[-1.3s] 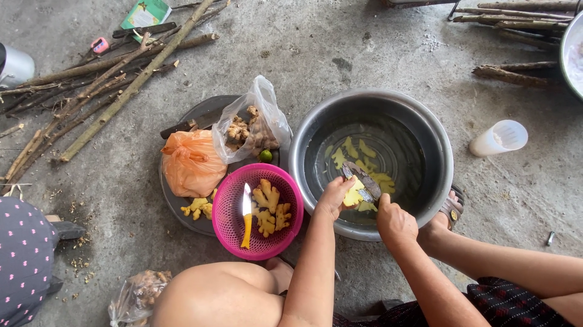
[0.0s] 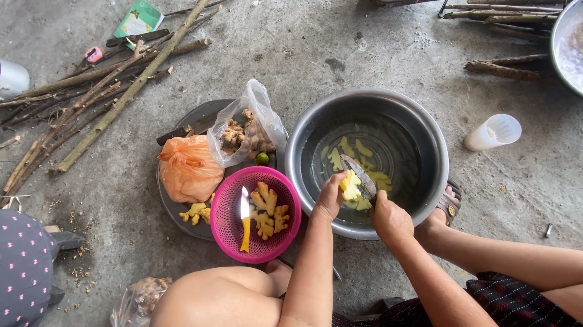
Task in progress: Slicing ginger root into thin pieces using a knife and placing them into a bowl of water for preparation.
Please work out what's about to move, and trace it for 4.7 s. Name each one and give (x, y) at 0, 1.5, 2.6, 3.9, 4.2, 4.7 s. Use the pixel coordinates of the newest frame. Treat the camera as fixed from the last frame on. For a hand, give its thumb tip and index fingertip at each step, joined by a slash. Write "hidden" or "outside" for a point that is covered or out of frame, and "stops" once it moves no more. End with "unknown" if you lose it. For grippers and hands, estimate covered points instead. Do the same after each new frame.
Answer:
large dark slicing knife: (362, 177) (372, 189) (355, 190) (390, 162) (377, 156) (337, 187)
peeled ginger piece: (350, 185) (365, 177) (327, 176) (327, 180) (327, 170) (330, 179)
left hand: (345, 172)/(351, 174) (377, 189)/(358, 163) (327, 180)/(327, 174) (321, 170)/(323, 168) (289, 167)/(321, 152) (314, 161)/(325, 161)
right hand: (375, 211)/(382, 205) (372, 213)/(375, 206) (367, 218)/(371, 216) (389, 193)/(400, 187) (375, 194)/(383, 186) (346, 213)/(356, 217)

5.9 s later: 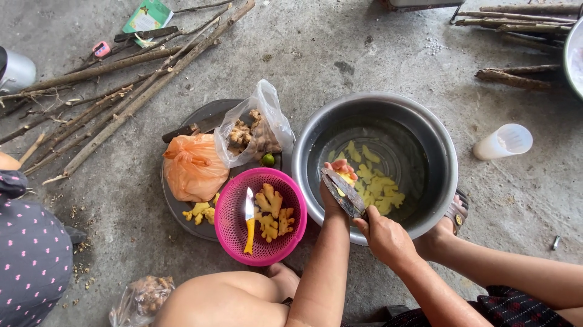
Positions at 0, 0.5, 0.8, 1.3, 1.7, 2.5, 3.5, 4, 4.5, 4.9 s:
peeled ginger piece: (343, 180) (341, 182) (346, 184) (351, 189) (338, 186) (351, 190) (348, 191) (338, 189) (348, 192) (339, 189)
left hand: (326, 164)/(343, 164) (323, 159)/(335, 161) (334, 161)/(343, 156) (340, 167)/(352, 161) (326, 165)/(336, 156) (329, 169)/(358, 163) (320, 172)/(351, 178) (306, 169)/(334, 175) (325, 173)/(354, 176) (313, 168)/(342, 160)

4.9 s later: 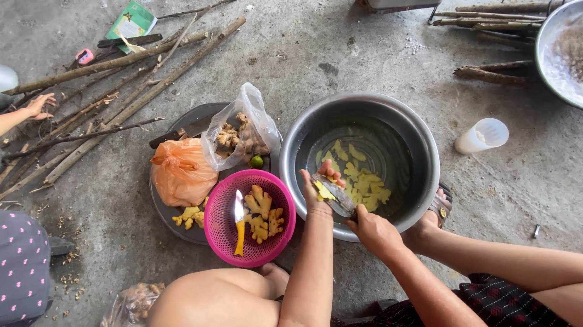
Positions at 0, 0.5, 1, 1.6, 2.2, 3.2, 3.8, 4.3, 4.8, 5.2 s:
large dark slicing knife: (335, 196) (338, 193) (338, 194) (340, 192) (351, 185) (344, 183) (346, 191) (346, 187) (344, 186) (354, 181)
peeled ginger piece: (325, 189) (330, 190) (327, 190) (331, 192) (341, 179) (333, 187) (328, 182) (334, 187) (332, 185) (341, 177)
left hand: (299, 169)/(327, 161) (316, 175)/(337, 166) (305, 171)/(332, 164) (314, 176)/(337, 167) (347, 178)/(340, 168) (313, 171)/(329, 177) (311, 173)/(328, 174) (320, 176)/(332, 183) (318, 173)/(330, 179) (308, 168)/(341, 162)
right hand: (349, 224)/(362, 220) (350, 222)/(363, 218) (350, 222)/(363, 218) (351, 220)/(364, 215) (360, 218)/(364, 211) (363, 217)/(367, 209) (364, 218)/(367, 211) (368, 215)/(370, 209) stops

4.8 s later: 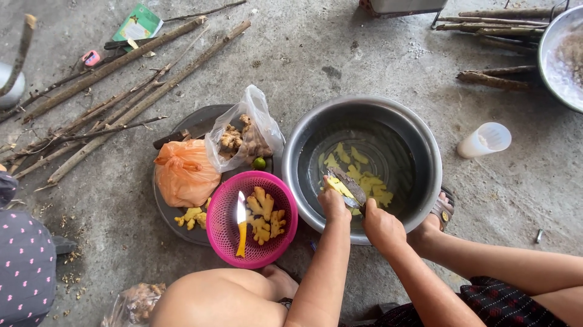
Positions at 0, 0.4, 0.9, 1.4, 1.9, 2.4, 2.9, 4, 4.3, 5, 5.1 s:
peeled ginger piece: (337, 186) (346, 179) (342, 187) (344, 181) (341, 182) (345, 175) (341, 176) (337, 182) (335, 185) stops
left hand: (324, 174)/(335, 181) (313, 169)/(346, 164) (328, 166)/(346, 167) (330, 168)/(350, 170) (326, 171)/(341, 170) (369, 179)/(351, 170) (362, 179)/(355, 177) (356, 185)/(351, 188) (355, 184)/(349, 188) (360, 189)/(354, 191) (359, 190)/(352, 191)
right hand: (371, 220)/(373, 213) (370, 218)/(374, 209) (370, 222)/(375, 211) (372, 217)/(377, 207) (369, 215)/(373, 204) (365, 216)/(369, 208) (363, 218)/(367, 210) (360, 223)/(365, 214) stops

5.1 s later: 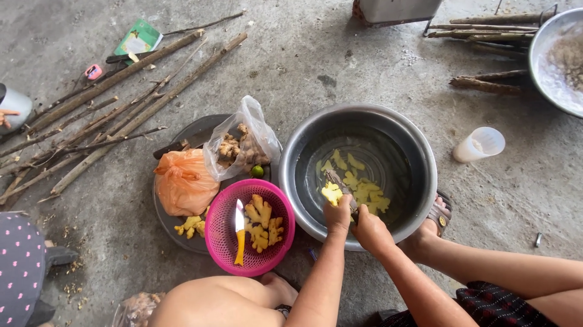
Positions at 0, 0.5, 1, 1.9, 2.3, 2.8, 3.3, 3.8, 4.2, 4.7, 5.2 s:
large dark slicing knife: (343, 190) (347, 191) (344, 191) (351, 188) (352, 190) (356, 186) (353, 186) (353, 191) (357, 188) (361, 192) (373, 183)
peeled ginger piece: (332, 193) (334, 191) (331, 193) (347, 179) (346, 180) (343, 180) (339, 180) (336, 179) (345, 190) (342, 193) (316, 189)
left hand: (353, 194)/(347, 195) (353, 189)/(343, 191) (350, 187)/(342, 190) (351, 188)/(345, 181) (353, 187)/(345, 183) (346, 186)/(348, 181) (343, 185)/(339, 181) (336, 184)/(340, 185) (346, 190)/(351, 196) (344, 191)/(347, 198) (310, 180)/(312, 184)
right hand: (356, 228)/(361, 218) (357, 227)/(363, 219) (354, 228)/(360, 218) (358, 221)/(364, 206) (356, 223)/(359, 212) (358, 219)/(365, 210) (359, 219)/(366, 211) (361, 222)/(366, 216) (365, 221)/(371, 213) (369, 220)/(376, 214) (395, 214)/(395, 204)

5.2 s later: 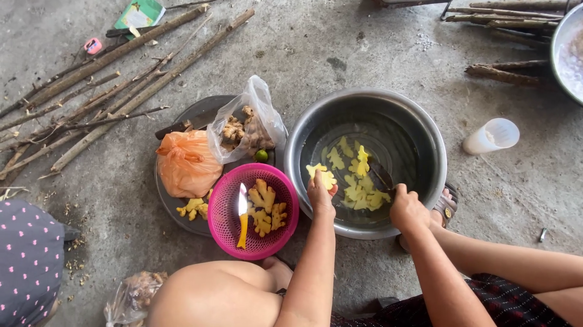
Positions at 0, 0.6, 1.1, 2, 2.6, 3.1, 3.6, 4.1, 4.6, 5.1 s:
large dark slicing knife: (380, 173) (377, 154) (341, 179) (327, 184) (325, 186) (323, 190) (324, 190) (328, 185) stops
peeled ginger piece: (322, 176) (325, 162) (325, 168) (324, 173) (324, 176) (314, 174) (319, 173) (330, 181) (328, 176) (331, 180)
left hand: (316, 168)/(317, 172) (303, 162)/(323, 153) (317, 155)/(318, 154) (294, 153)/(309, 151) (295, 158)/(313, 149) (303, 154)/(313, 162) (305, 154)/(316, 165) (316, 161)/(327, 170) (310, 155)/(321, 167) (322, 163)/(329, 174)
right hand: (400, 204)/(401, 194) (383, 197)/(387, 181) (352, 192)/(348, 213) (342, 208)/(349, 207) (343, 211)/(353, 211) (341, 213)/(354, 215) (342, 212)/(355, 215) stops

